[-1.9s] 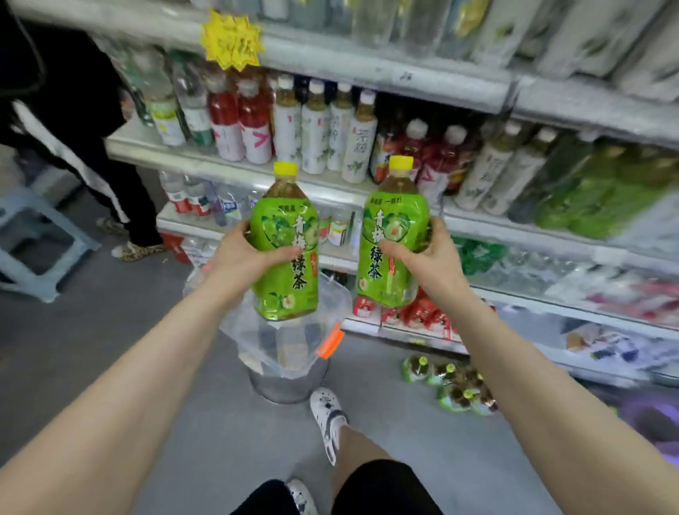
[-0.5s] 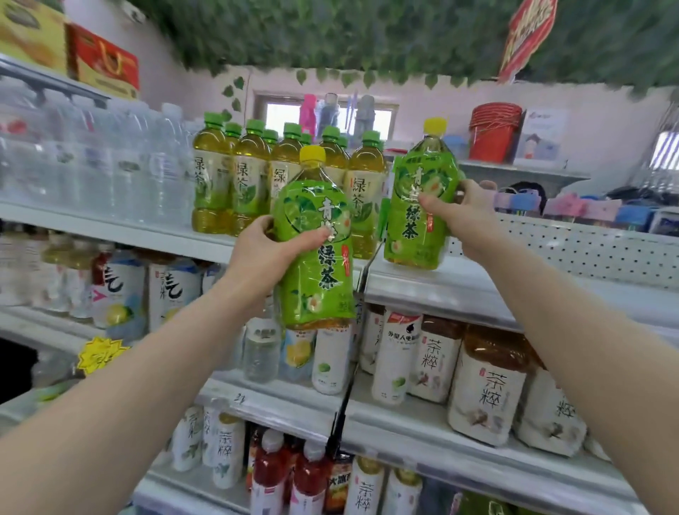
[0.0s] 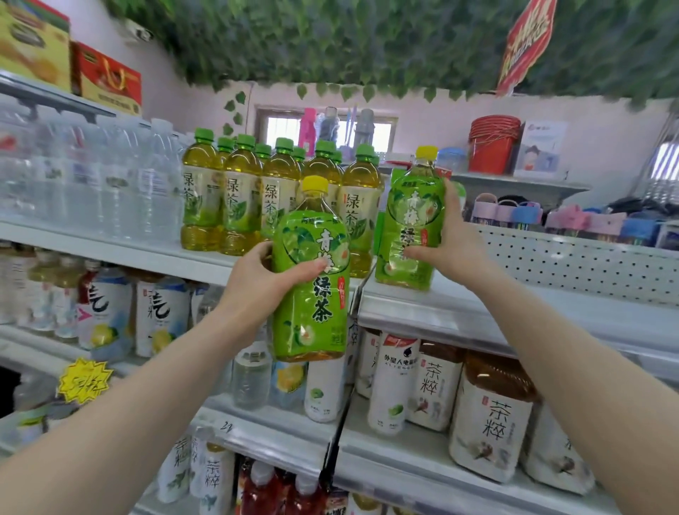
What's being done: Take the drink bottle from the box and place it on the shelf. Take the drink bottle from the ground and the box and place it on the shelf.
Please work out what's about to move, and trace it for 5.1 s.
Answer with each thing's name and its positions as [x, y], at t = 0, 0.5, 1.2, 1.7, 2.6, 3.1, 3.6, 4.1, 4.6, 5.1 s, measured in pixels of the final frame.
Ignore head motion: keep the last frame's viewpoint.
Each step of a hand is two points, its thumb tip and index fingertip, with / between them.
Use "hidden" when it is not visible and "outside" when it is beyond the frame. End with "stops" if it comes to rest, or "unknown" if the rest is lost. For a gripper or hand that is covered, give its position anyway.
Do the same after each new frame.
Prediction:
green tea bottle with yellow cap: [311, 274] [315, 287] [382, 264] [415, 215] [404, 224] [406, 223] [403, 223] [403, 223] hidden hidden
left hand: [328, 263]/[298, 243] [329, 277]/[305, 254] [384, 251]/[369, 231] [385, 271]/[380, 231] [404, 281]/[386, 249] [408, 271]/[388, 252] [388, 271]/[387, 249] outside/[553, 442] unknown
right hand: [400, 253]/[445, 179] [418, 239]/[443, 181] [373, 199]/[382, 194] [401, 166]/[432, 157] [400, 213]/[412, 163] [404, 213]/[414, 169] [452, 266]/[454, 216] outside unknown

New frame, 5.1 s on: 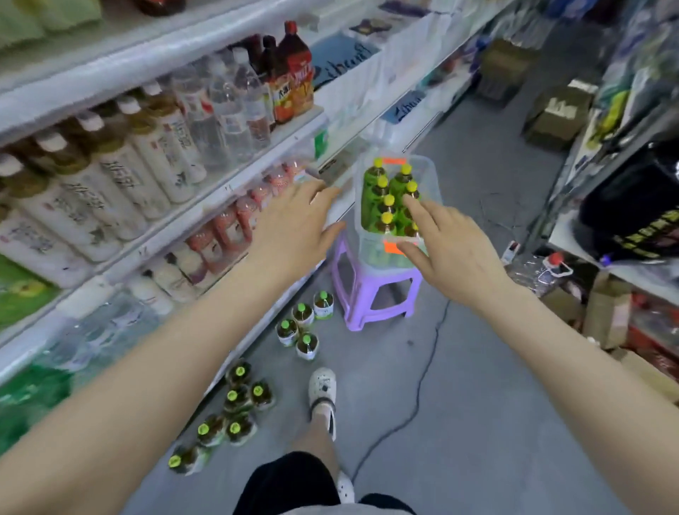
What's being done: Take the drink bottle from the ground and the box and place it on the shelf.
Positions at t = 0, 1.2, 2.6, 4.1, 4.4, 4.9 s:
green tea bottle with yellow cap: [410, 236] [410, 235] [349, 216] [246, 252] [17, 474] hidden
green tea bottle with yellow cap: [384, 227] [384, 227] [379, 232] [294, 196] [151, 312] hidden
left hand: [337, 223]/[329, 191] [385, 227]/[378, 215] [360, 210]/[341, 212] [269, 244]/[215, 255] [40, 481]/outside unknown
right hand: [402, 240]/[411, 200] [417, 239]/[414, 229] [382, 246]/[383, 225] [290, 175]/[272, 143] [115, 301]/[73, 243] unknown

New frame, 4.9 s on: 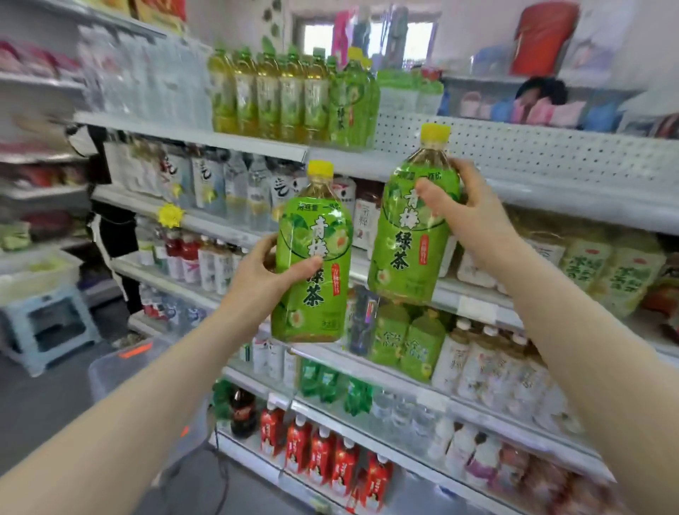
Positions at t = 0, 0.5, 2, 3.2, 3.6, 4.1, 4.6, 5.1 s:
green tea bottle with yellow cap: [313, 258] [323, 137] [311, 134] [381, 81] [380, 106] [375, 105] [377, 106] [365, 101]
green tea bottle with yellow cap: [415, 220] [419, 61] [397, 116] [364, 131] hidden hidden hidden hidden
left hand: [321, 263]/[298, 236] [330, 134]/[309, 127] [314, 134]/[313, 128] [344, 125]/[344, 99] [360, 142]/[363, 126] [372, 151]/[372, 137] [376, 145]/[375, 136] [373, 154]/[379, 130]
right hand: [418, 181]/[433, 161] [414, 28]/[431, 17] [384, 130]/[398, 79] [368, 44]/[395, 34] [371, 73]/[395, 67] [372, 104]/[385, 62] [377, 105]/[387, 66] [401, 143]/[409, 110]

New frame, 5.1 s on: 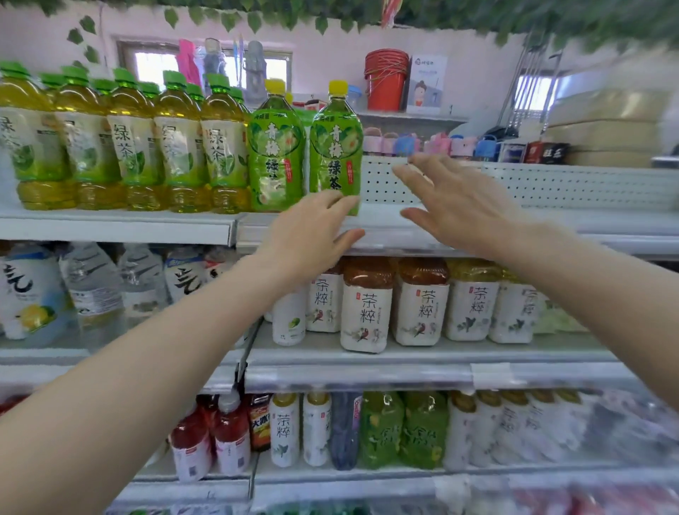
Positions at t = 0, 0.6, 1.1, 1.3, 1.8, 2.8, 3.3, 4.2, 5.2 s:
left hand: [364, 226]/[356, 188] outside outside outside outside outside outside outside outside
right hand: [402, 206]/[398, 159] outside outside outside outside outside outside outside outside

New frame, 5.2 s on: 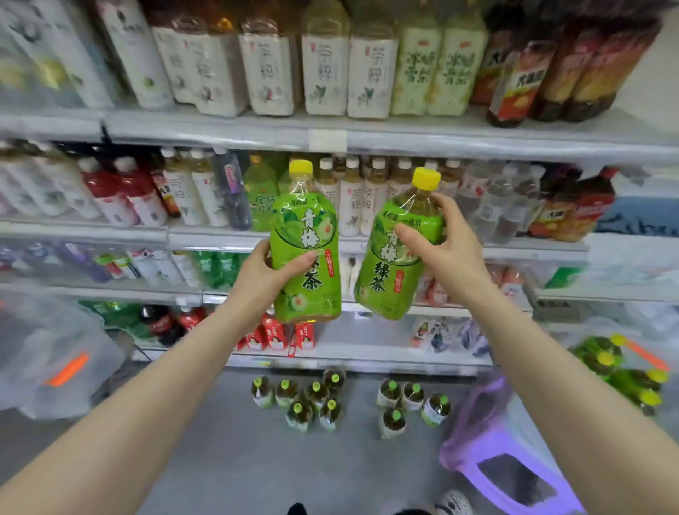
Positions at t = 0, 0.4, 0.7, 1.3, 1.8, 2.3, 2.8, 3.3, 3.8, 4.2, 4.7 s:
green tea bottle with yellow cap: [306, 248] [178, 98] outside outside outside outside outside outside outside outside outside
green tea bottle with yellow cap: [399, 250] [302, 40] outside outside outside outside outside hidden hidden hidden hidden
left hand: [315, 257]/[295, 242] [185, 94]/[165, 95] outside outside outside outside outside outside outside outside outside
right hand: [398, 229]/[420, 195] outside outside outside outside outside outside outside outside outside outside

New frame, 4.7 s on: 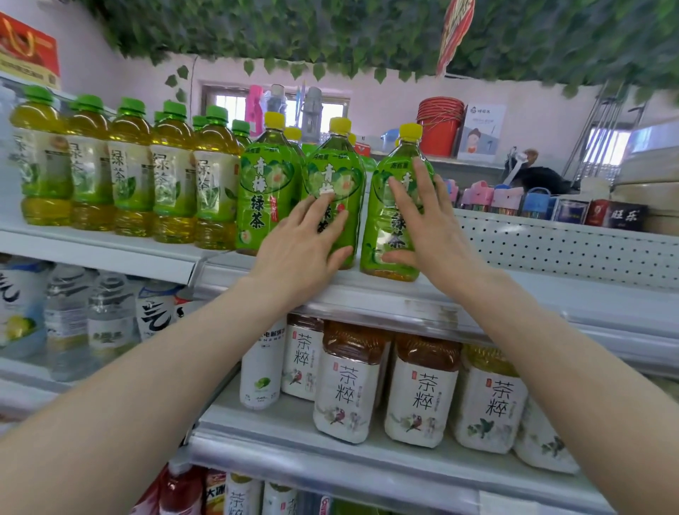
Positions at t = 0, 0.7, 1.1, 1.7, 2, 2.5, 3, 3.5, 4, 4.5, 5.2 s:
left hand: [350, 243]/[344, 203] [390, 277]/[387, 224] [647, 484]/[629, 402] unknown
right hand: [380, 255]/[393, 174] [466, 288]/[461, 227] outside unknown

